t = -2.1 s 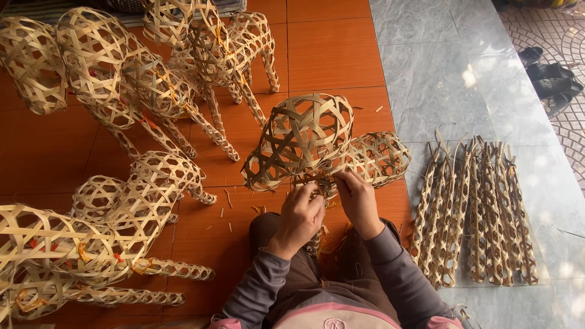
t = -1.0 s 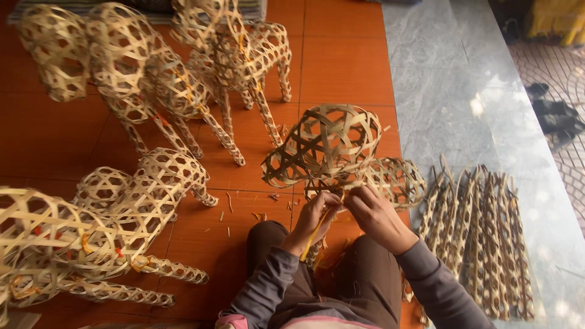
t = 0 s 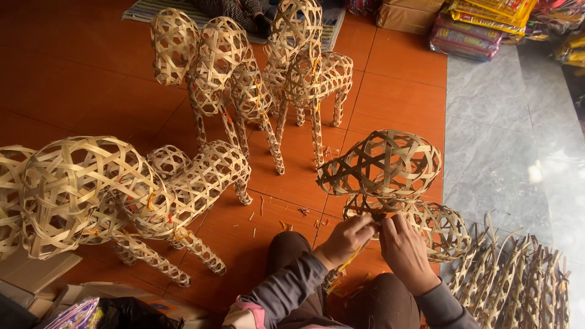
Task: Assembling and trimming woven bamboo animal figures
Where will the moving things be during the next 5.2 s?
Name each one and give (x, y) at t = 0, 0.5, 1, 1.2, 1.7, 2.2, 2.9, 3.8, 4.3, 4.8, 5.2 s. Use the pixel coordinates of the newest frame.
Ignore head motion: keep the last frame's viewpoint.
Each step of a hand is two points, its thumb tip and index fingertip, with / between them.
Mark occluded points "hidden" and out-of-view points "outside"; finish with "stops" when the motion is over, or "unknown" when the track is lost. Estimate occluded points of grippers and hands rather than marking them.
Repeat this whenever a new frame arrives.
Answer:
yellow tie strip: (352, 256) (348, 242) (347, 239) (361, 245) (397, 229) (408, 227) (398, 223) (396, 231) (371, 226) (374, 228) (372, 231)
left hand: (373, 229)/(372, 228) (380, 235)/(380, 234) (371, 236)/(379, 232) (379, 234)/(384, 234) (380, 231)/(385, 231) (382, 229)/(387, 229) (377, 228)/(383, 223) (375, 232)/(370, 238) (370, 234)/(363, 233) (372, 237)/(367, 238) (369, 239)/(363, 239)
right hand: (383, 228)/(385, 228) (392, 228)/(389, 232) (385, 232)/(382, 235) (387, 241)/(389, 241) (384, 237)/(385, 237) (390, 233)/(386, 229) (386, 235)/(379, 231) (388, 238)/(391, 236) outside outside outside

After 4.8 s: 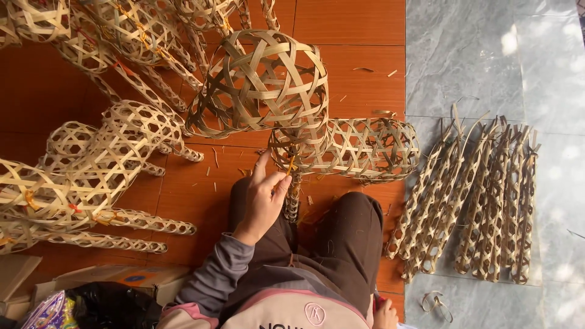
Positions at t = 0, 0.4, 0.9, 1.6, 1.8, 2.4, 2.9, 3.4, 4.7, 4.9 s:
woven bamboo horse figure: (311, 133) (315, 135) (320, 136) (318, 135) (316, 133) (294, 137) (264, 115) (237, 117) (283, 140) (283, 140)
red-handled scissors: hidden hidden (429, 314) (304, 186) (328, 211) (388, 299) stops
woven bamboo leg tube: (413, 196) (413, 196) (413, 196) (413, 196) (413, 196) (413, 196) (426, 190) (406, 181) (300, 205) (309, 208)
yellow tie strip: (291, 166) (291, 170) (285, 174) (283, 179) (290, 168) hidden hidden hidden hidden hidden
left hand: (289, 178)/(286, 179) (286, 181)/(284, 181) (277, 183)/(279, 183) (280, 185)/(282, 189) (281, 186)/(282, 191) (281, 186)/(284, 174) (257, 157)/(254, 152) (219, 136)/(219, 133) (307, 222)/(311, 182) (316, 218)/(322, 194)
right hand: (370, 293)/(387, 299) (367, 296)/(380, 301) (419, 327)/(416, 319) (307, 195)/(290, 182) (318, 227)/(319, 208) (393, 266)/(390, 267) (393, 226)/(396, 234) (387, 230)/(385, 225) (298, 192)/(299, 199) (328, 197)/(322, 202)

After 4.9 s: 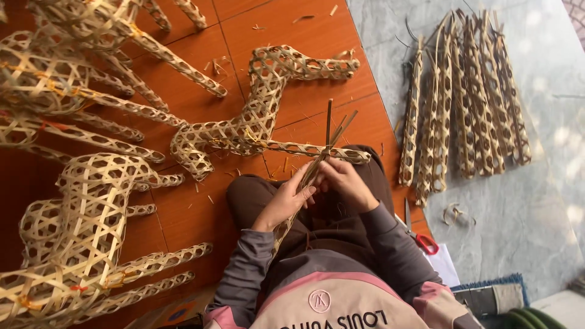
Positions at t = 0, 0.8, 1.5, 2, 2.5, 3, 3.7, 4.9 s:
woven bamboo leg tube: (304, 183) (279, 189) (281, 199) (300, 217) (301, 210) (301, 209) (300, 206) (293, 210)
yellow tie strip: hidden (307, 173) (294, 165) (296, 199) (308, 195) (309, 187) (305, 181) (295, 184)
left hand: (316, 187)/(313, 161) (277, 183)/(282, 170) (278, 189)/(289, 178) (295, 207)/(304, 188) (297, 195)/(295, 199) (310, 196)/(306, 199) (308, 196)/(305, 192) (297, 187)/(293, 188)
right hand: (319, 162)/(315, 169) (298, 182)/(304, 184) (303, 177)/(303, 169) (315, 197)/(311, 195) (319, 199)/(317, 198) (321, 200)/(311, 194) (313, 184)/(311, 186) (298, 192)/(303, 190)

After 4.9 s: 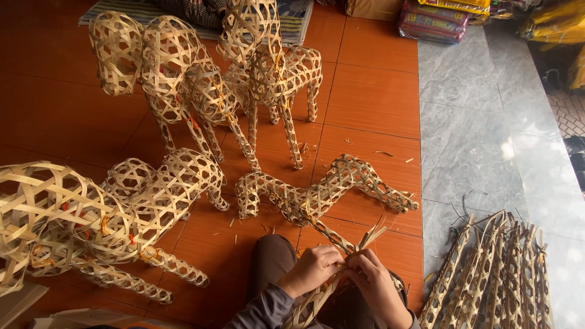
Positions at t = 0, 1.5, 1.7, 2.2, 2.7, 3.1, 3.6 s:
woven bamboo leg tube: (331, 283) (327, 277) (293, 270) (309, 276) (316, 276) stops
yellow tie strip: (346, 262) (344, 262) (338, 259) (322, 251) (331, 253) (332, 251) (331, 260)
left hand: (344, 265)/(342, 264) (338, 256)/(338, 264) (315, 231)/(317, 236) (322, 239)/(323, 250) (332, 262)/(335, 254) (337, 263)/(335, 259) (334, 256)/(328, 254)
right hand: (345, 270)/(350, 270) (351, 266)/(347, 270) (383, 266)/(381, 270) (340, 261)/(340, 245) (331, 261)/(333, 256) (340, 253)/(336, 250) (337, 261)/(335, 261)

